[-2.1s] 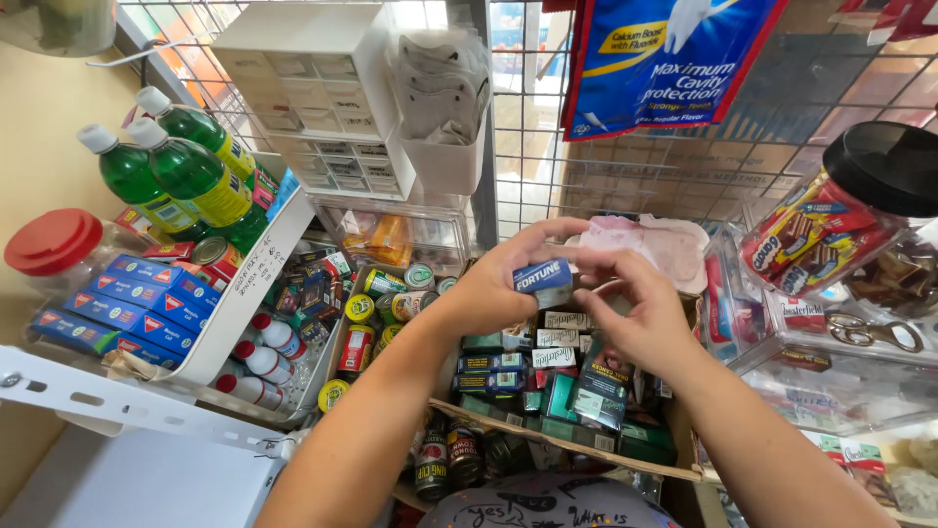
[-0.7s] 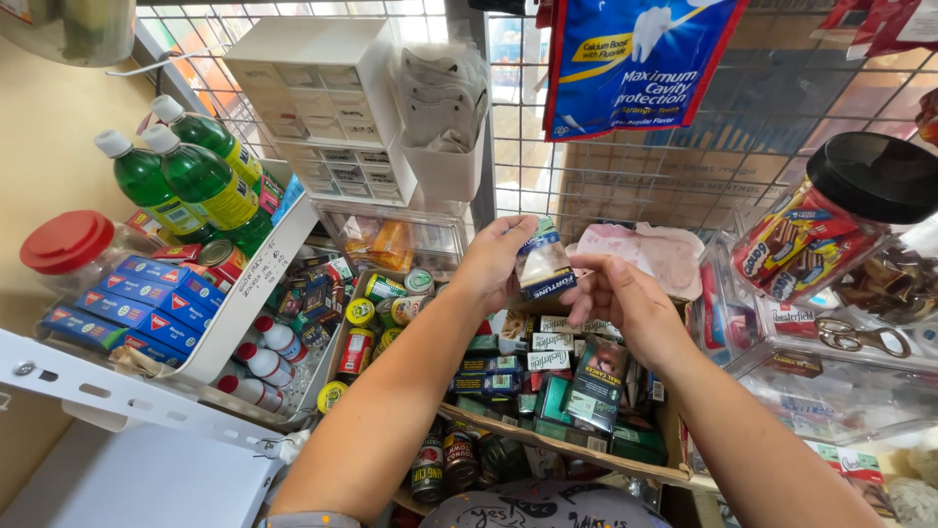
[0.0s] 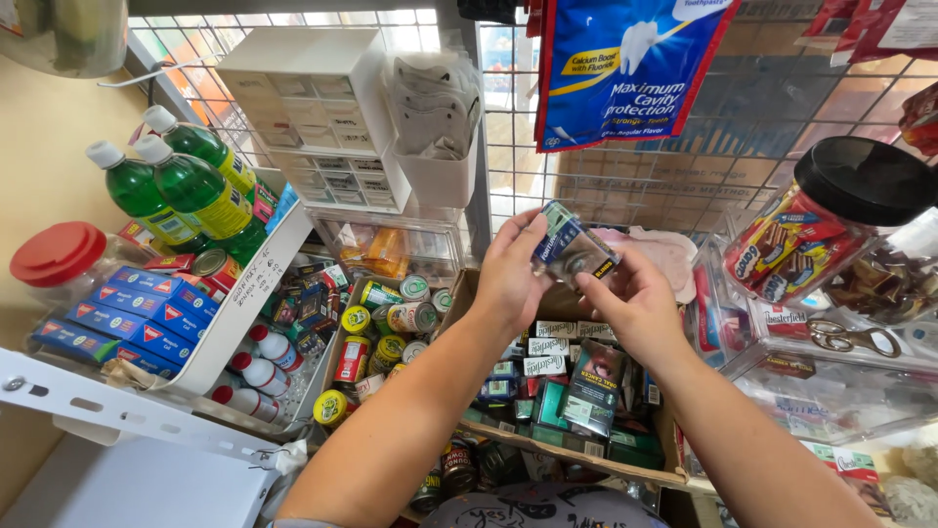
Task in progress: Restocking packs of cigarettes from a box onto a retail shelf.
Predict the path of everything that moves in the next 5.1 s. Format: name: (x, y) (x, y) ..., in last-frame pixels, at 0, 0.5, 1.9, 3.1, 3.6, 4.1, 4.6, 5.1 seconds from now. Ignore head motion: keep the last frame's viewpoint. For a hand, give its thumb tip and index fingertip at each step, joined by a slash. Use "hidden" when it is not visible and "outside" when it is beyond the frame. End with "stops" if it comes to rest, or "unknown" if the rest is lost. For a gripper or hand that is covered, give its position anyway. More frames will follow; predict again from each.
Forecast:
blue Fortune cigarette pack: (573, 249) (581, 261) outside hidden outside outside hidden hidden
left hand: (536, 219)/(542, 211) (535, 233)/(561, 241) outside outside outside outside outside outside
right hand: (582, 282)/(589, 262) (588, 279)/(598, 246) outside outside outside outside outside outside

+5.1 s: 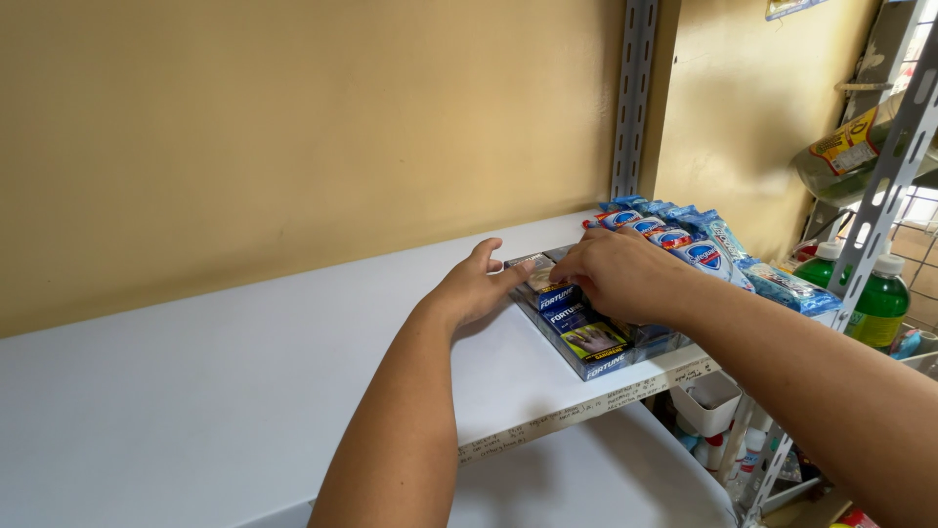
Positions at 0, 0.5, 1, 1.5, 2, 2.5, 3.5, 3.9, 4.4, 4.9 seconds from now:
left hand: (532, 264)/(493, 242) (527, 261)/(500, 247) (525, 259)/(500, 246) (528, 259)/(501, 246) (527, 260)/(499, 248) (493, 224)/(469, 200) outside outside outside outside
right hand: (577, 281)/(554, 283) (580, 282)/(555, 284) (580, 286)/(553, 281) (581, 286)/(554, 281) (581, 286)/(556, 284) (622, 274)/(585, 262) outside outside outside outside

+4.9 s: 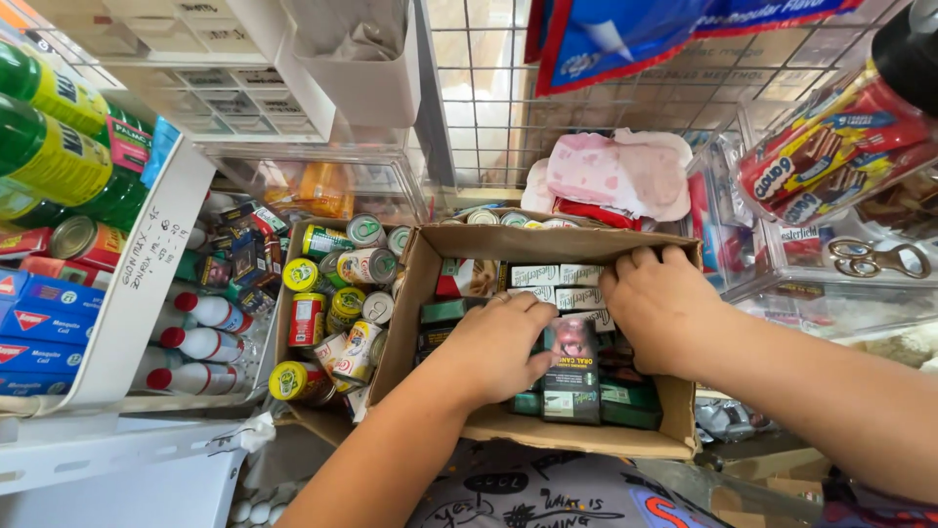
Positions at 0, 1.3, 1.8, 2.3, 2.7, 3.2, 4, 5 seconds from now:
blue Fortune cigarette pack: hidden (536, 267) (564, 274) (522, 275) (485, 354) outside outside outside
left hand: (549, 363)/(549, 321) (519, 281)/(519, 227) (541, 305)/(547, 260) (503, 299)/(495, 194) (437, 388)/(508, 261) (246, 519)/(331, 443) outside outside
right hand: (645, 351)/(622, 284) (573, 339)/(567, 215) (563, 305)/(555, 265) (579, 343)/(561, 315) (542, 431)/(516, 402) outside outside outside

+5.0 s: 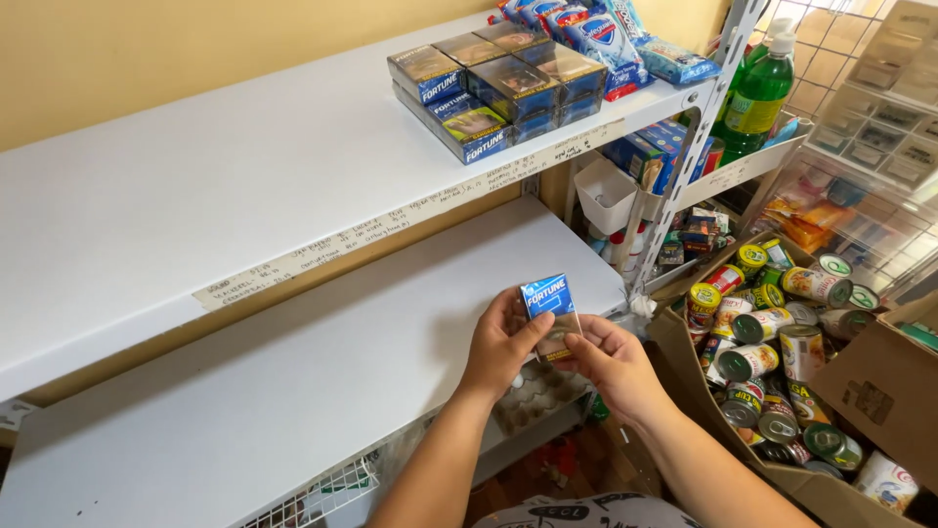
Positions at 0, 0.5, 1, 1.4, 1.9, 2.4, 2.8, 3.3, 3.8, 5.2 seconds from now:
blue Fortune cigarette pack: (551, 317) (550, 318) (556, 288) (549, 179) (505, 69) (474, 76) (469, 87) (471, 78) (468, 77) (463, 76)
left hand: (546, 315)/(539, 292) (543, 317)/(536, 296) (542, 286)/(534, 266) (518, 199)/(503, 164) (432, 78)/(417, 47) (427, 100)/(416, 72) (442, 100)/(431, 77) (496, 132)/(428, 96) (486, 118)/(432, 104) (445, 105)/(445, 160)
right hand: (573, 337)/(558, 321) (576, 343)/(567, 311) (555, 344)/(580, 282) (558, 251)/(592, 188) (523, 140)/(540, 84) (495, 142)/(511, 93) (483, 144)/(508, 81) (516, 185)/(533, 154) (503, 185)/(519, 128) (508, 187)/(511, 153)

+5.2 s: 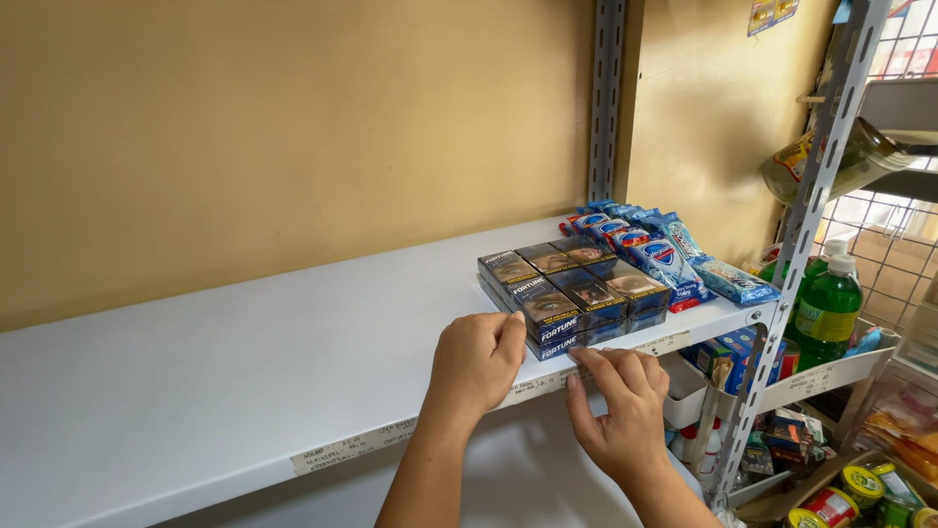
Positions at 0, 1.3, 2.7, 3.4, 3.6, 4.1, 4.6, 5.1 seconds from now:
left hand: (520, 315)/(516, 356) (509, 320)/(504, 336) outside outside outside outside outside outside
right hand: (572, 382)/(574, 353) (616, 409)/(617, 370) outside outside outside outside outside outside

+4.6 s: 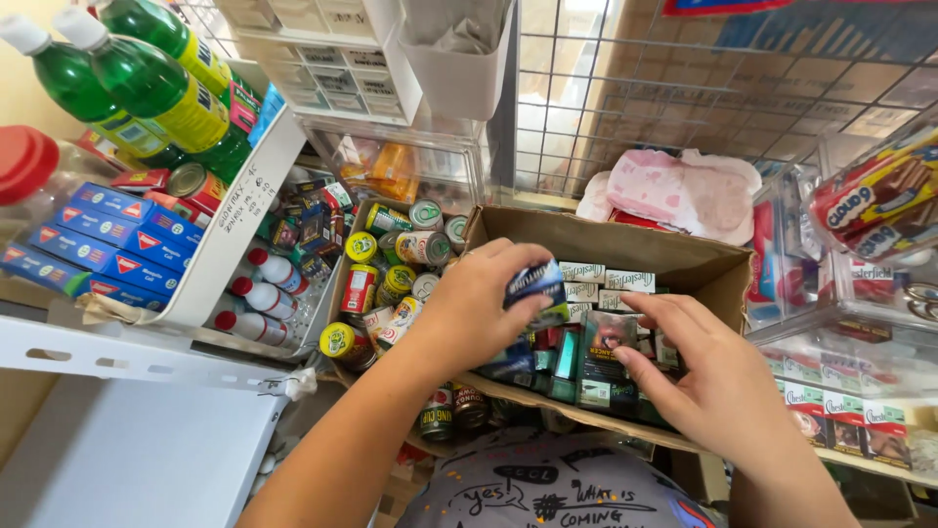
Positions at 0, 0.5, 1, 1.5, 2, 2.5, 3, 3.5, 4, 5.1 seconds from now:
blue Fortune cigarette pack with yellow-green picture: (535, 285) (546, 292) (471, 329) (348, 426) outside outside outside outside outside hidden
left hand: (544, 306)/(547, 262) (533, 239)/(557, 245) (458, 263)/(477, 261) (324, 497)/(295, 414) outside outside outside outside outside unknown
right hand: (623, 356)/(628, 297) (572, 390)/(585, 286) (489, 432)/(491, 335) (386, 429)/(376, 380) outside outside outside outside outside unknown

